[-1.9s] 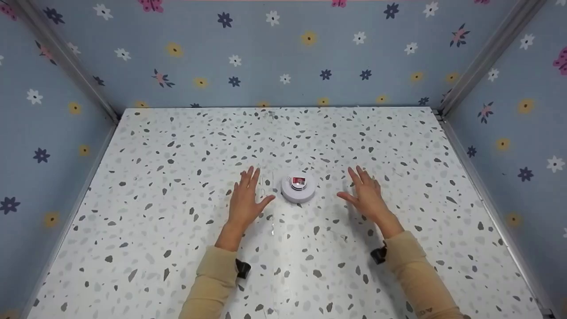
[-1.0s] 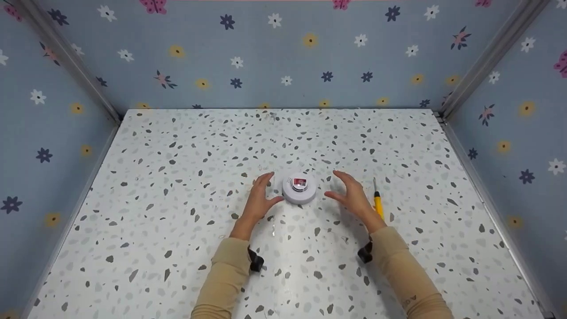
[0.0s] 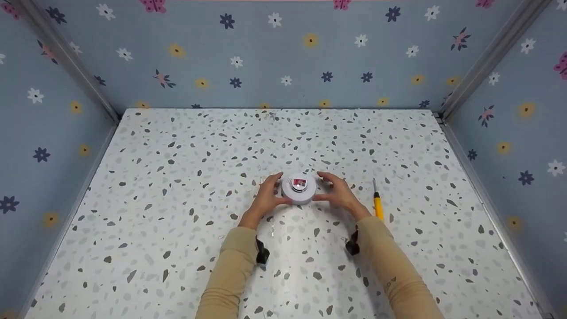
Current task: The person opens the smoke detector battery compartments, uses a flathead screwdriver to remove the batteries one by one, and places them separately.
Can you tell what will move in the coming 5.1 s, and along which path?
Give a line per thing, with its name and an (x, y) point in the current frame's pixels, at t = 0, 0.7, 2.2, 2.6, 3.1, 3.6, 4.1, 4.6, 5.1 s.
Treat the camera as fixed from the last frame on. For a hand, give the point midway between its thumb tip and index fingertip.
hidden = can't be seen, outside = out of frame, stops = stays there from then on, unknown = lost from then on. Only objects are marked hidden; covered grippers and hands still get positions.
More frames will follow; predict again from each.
left hand: (281, 183) (284, 184) (288, 186) stops

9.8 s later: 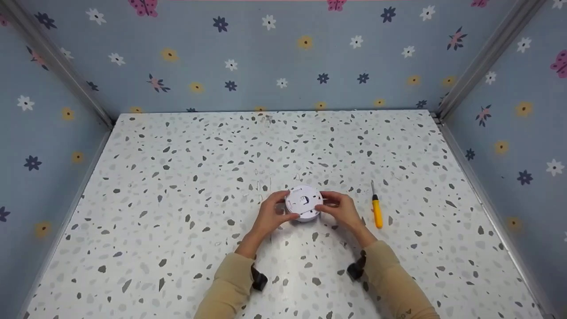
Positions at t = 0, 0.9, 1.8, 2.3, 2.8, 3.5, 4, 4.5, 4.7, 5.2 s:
right hand: (311, 195) (309, 197) (311, 197) (312, 197) (312, 196) (312, 195) (304, 199) (300, 201) stops

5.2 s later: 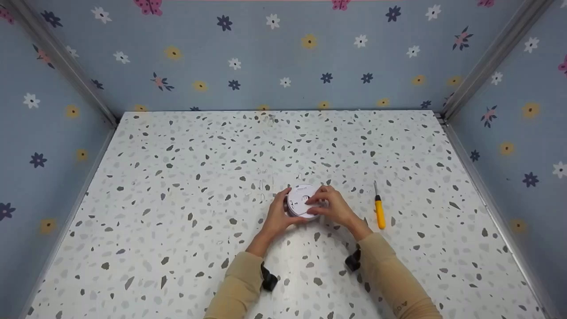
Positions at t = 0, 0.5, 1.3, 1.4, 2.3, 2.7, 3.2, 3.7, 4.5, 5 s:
white battery cover plate: (305, 199) (305, 198) (312, 196) (316, 193) (335, 184) (335, 187) (335, 190) stops
right hand: (300, 203) (300, 202) (309, 197) (312, 196) (329, 183) (330, 186) (329, 189) (329, 189) (329, 189) (339, 193)

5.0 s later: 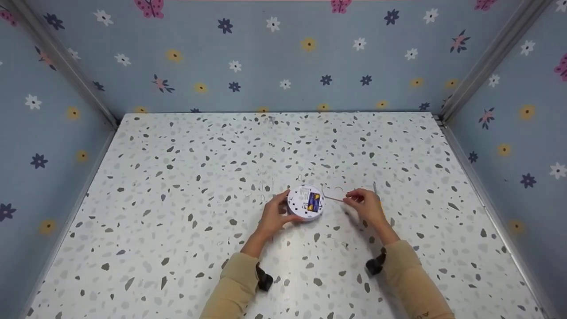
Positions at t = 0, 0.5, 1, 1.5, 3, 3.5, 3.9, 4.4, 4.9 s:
yellow-handled flathead screwdriver: (375, 188) (375, 188) (375, 188) (377, 204) (379, 205) (376, 202) (370, 200) (368, 198) (364, 200)
right hand: (338, 194) (353, 201) (365, 204) (373, 205) (375, 212) (374, 207) (371, 204) (370, 197) (370, 198)

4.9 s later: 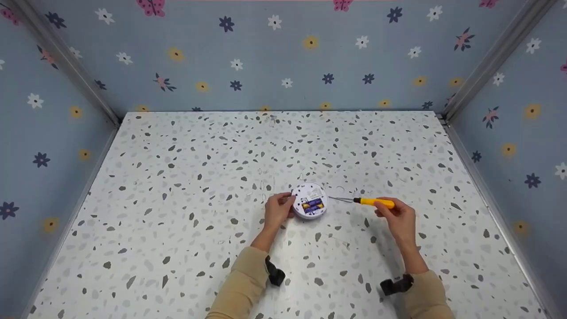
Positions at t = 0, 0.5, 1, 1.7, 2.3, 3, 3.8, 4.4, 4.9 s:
yellow-handled flathead screwdriver: (365, 201) (362, 202) (355, 205) (348, 203) (344, 201) (345, 201) (348, 202) stops
right hand: (372, 197) (369, 197) (360, 198) (352, 196) (346, 194) (347, 194) (352, 194) stops

